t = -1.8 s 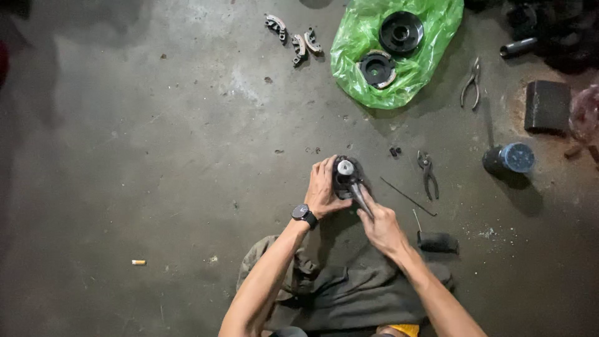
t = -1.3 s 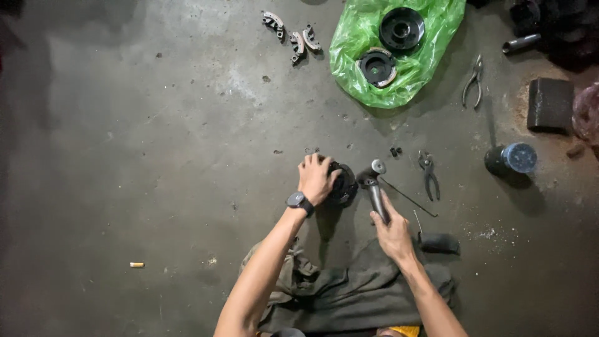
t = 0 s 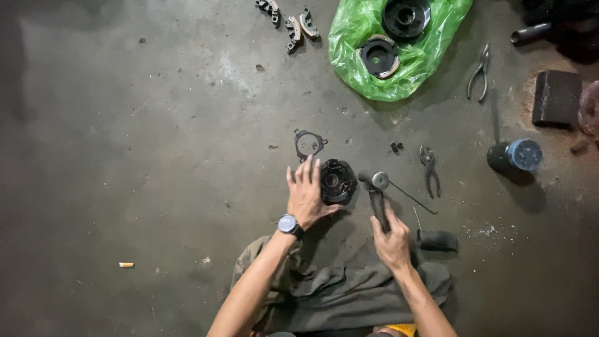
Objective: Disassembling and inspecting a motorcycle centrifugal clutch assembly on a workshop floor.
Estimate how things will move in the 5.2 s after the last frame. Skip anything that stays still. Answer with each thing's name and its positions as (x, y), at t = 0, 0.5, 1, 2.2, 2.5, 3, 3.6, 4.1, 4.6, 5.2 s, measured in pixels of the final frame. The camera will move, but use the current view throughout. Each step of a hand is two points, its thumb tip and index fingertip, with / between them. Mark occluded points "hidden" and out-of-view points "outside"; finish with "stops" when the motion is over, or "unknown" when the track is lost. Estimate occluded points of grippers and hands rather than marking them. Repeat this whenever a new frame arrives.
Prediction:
metal hammer: (376, 198) (356, 197) (451, 149) (466, 161) stops
round black clutch base plate: (336, 182) (340, 187) (334, 188) (354, 177) (348, 182) (330, 197) stops
dark curved clutch shoe: hidden hidden hidden hidden hidden (301, 169) (268, 177) stops
left hand: (340, 205)/(316, 157) (347, 204)/(325, 156) (316, 200)/(293, 167) (336, 182)/(337, 185) (333, 180)/(338, 182) (308, 169)/(307, 164) (336, 172)/(352, 154) (343, 175)/(337, 163) (337, 166)/(332, 161) (327, 163)/(331, 160)
right hand: (373, 217)/(384, 198) (357, 220)/(359, 193) (440, 166)/(455, 145) (369, 188)/(354, 195) (361, 186)/(356, 184) (362, 179)/(362, 174) (355, 176)/(357, 168) (354, 174)/(351, 172) (363, 161)/(362, 158) (357, 171)/(349, 171)

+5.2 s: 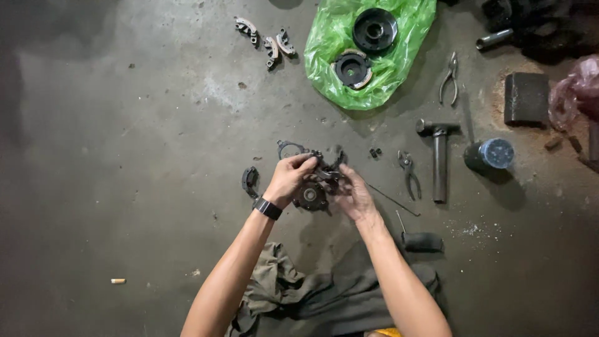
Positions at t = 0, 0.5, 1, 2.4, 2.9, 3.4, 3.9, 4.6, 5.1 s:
dark curved clutch shoe: (312, 161) (285, 174) (279, 181) (279, 181) (279, 181) (279, 181) (279, 181) (297, 173) (298, 185)
dark curved clutch shoe: (334, 176) (336, 168) (325, 174) (299, 167) (307, 174) (265, 157) (237, 143) stops
thin metal spring hook: (392, 200) (392, 200) (392, 200) (385, 175) (372, 179) (369, 179) (376, 185) (339, 185) (341, 190)
left hand: (313, 160)/(318, 158) (286, 178)/(284, 170) (319, 182)/(323, 165) (294, 172)/(296, 162) (305, 177)/(311, 166) (279, 160)/(274, 148) (269, 165)/(261, 154) (295, 177)/(304, 165) (298, 187)/(298, 179)
right hand: (343, 167)/(336, 168) (330, 178)/(333, 170) (334, 181)/(337, 167) (374, 169)/(376, 167) (363, 175)/(357, 166) (352, 176)/(352, 171) (368, 183)/(369, 178) (326, 185)/(321, 175) (324, 190)/(320, 181)

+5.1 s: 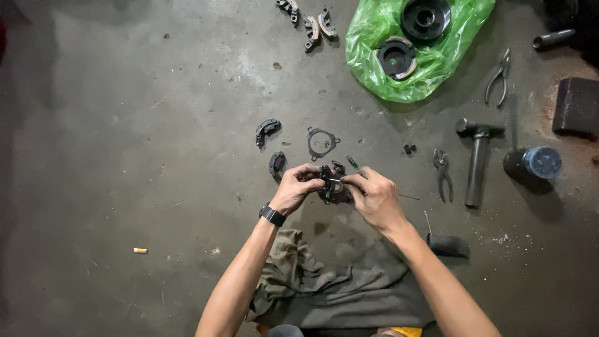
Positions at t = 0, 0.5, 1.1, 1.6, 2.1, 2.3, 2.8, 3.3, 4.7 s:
dark curved clutch shoe: (276, 164) (276, 164) (279, 159) (314, 160) (324, 172) (324, 185) (278, 158) (281, 151) (320, 182)
dark curved clutch shoe: (323, 180) (325, 192) (304, 178) (304, 178) (304, 178) (304, 178) (304, 178) (304, 178) hidden
thin metal spring hook: (373, 189) (360, 199) (407, 180) (377, 174) (377, 180) (369, 193) (419, 185) (416, 219) (416, 219)
left hand: (320, 181)/(321, 173) (327, 201)/(330, 188) (283, 161)/(270, 153) (308, 161)/(315, 148) (320, 176)/(322, 164) (323, 190)/(327, 177) (286, 165)/(279, 154) (281, 160)/(278, 145) (314, 188)/(317, 168)
right hand: (349, 187)/(345, 178) (332, 208)/(345, 203) (383, 173)/(372, 164) (351, 170)/(349, 162) (343, 179)/(341, 170) (330, 202)/(346, 193) (400, 182)/(392, 174) (325, 190)/(314, 174) (397, 137)/(400, 128)

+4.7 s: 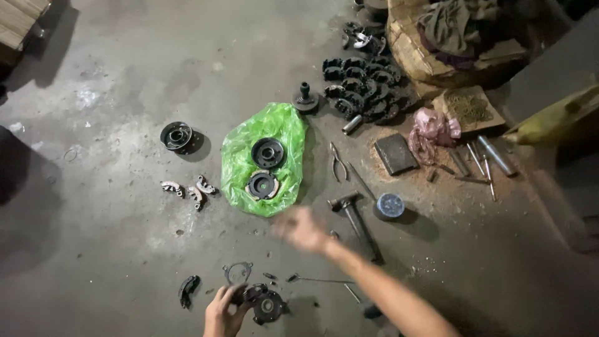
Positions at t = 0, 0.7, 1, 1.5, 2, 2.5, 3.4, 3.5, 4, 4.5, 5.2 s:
dark curved clutch shoe: (245, 295) (316, 247) (359, 114) hidden hidden hidden hidden hidden hidden hidden hidden
dark curved clutch shoe: (188, 289) (188, 285) (187, 299) (188, 284) (269, 281) (331, 233) hidden hidden hidden hidden hidden
clear plastic jar of small parts: (387, 210) (387, 210) (387, 210) (387, 210) (387, 210) (387, 210) (387, 210) (387, 210) (387, 201) (303, 262) (221, 303)
blue jar lid: (390, 205) (390, 205) (390, 205) (390, 205) (390, 205) (390, 205) (390, 205) (390, 205) (391, 196) (318, 241) (312, 312)
left hand: (250, 304)/(244, 284) (197, 290)/(174, 280) (193, 314)/(172, 305) (190, 291)/(180, 282) (261, 295)/(261, 275) (274, 281)/(275, 256) (283, 308)/(280, 277) (286, 309)/(289, 276) (253, 301)/(247, 278) (304, 301)/(261, 251) (234, 317)/(206, 288)
right hand: (272, 231)/(276, 223) (314, 240)/(314, 246) (367, 115)/(361, 116) (280, 247)/(278, 246) (274, 293)/(277, 277) (327, 223)/(326, 226) (287, 274)/(265, 279) (309, 276)/(284, 274) (382, 202)/(403, 173) (299, 250)/(319, 238) (316, 327)/(310, 304)

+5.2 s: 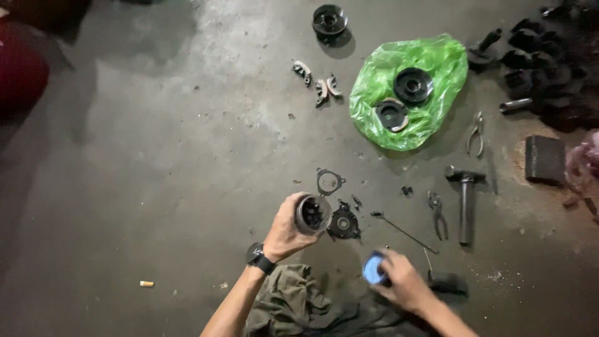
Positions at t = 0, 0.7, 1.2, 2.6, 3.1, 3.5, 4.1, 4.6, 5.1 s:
clear plastic jar of small parts: (313, 214) (348, 228) (353, 234) (344, 224) (345, 224) (353, 227) (356, 234) (370, 226) (420, 173)
blue jar lid: (375, 269) (371, 286) (371, 286) (371, 286) (367, 261) (364, 218) (366, 234) (383, 223) (427, 165)
left hand: (319, 233)/(308, 193) (350, 248)/(352, 211) (352, 256)/(353, 219) (344, 243)/(335, 207) (347, 243)/(339, 208) (355, 249)/(352, 210) (357, 260)/(358, 218) (369, 260)/(364, 211) (324, 233)/(323, 221)
right hand: (374, 284)/(380, 262) (350, 235)/(349, 232) (354, 246)/(350, 238) (378, 207)/(378, 194) (357, 276)/(359, 246) (358, 238)/(370, 205) (364, 237)/(373, 227) (366, 239)/(382, 206) (405, 183)/(434, 161)

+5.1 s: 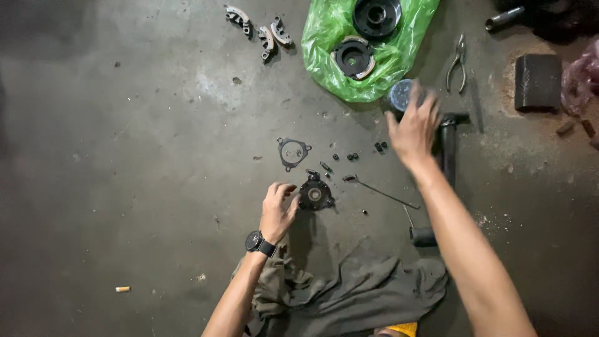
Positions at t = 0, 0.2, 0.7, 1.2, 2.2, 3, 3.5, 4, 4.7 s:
round black clutch base plate: (314, 195) (314, 196) (311, 192) (310, 190) (311, 193) (309, 194) (304, 195) stops
left hand: (298, 199)/(293, 187) (294, 199)/(291, 191) (300, 203)/(294, 193) (301, 204)/(299, 197) (299, 205)/(296, 199) (299, 185)/(301, 177) (298, 209)/(294, 200) (292, 213)/(289, 208) (293, 212)/(289, 209)
right hand: (383, 119)/(412, 86) (355, 165)/(350, 148) (332, 185)/(331, 177) (322, 187)/(324, 178) (340, 166)/(338, 156) (346, 159)/(345, 145) (322, 195)/(323, 186) (316, 192)/(318, 183) (314, 193)/(313, 178)

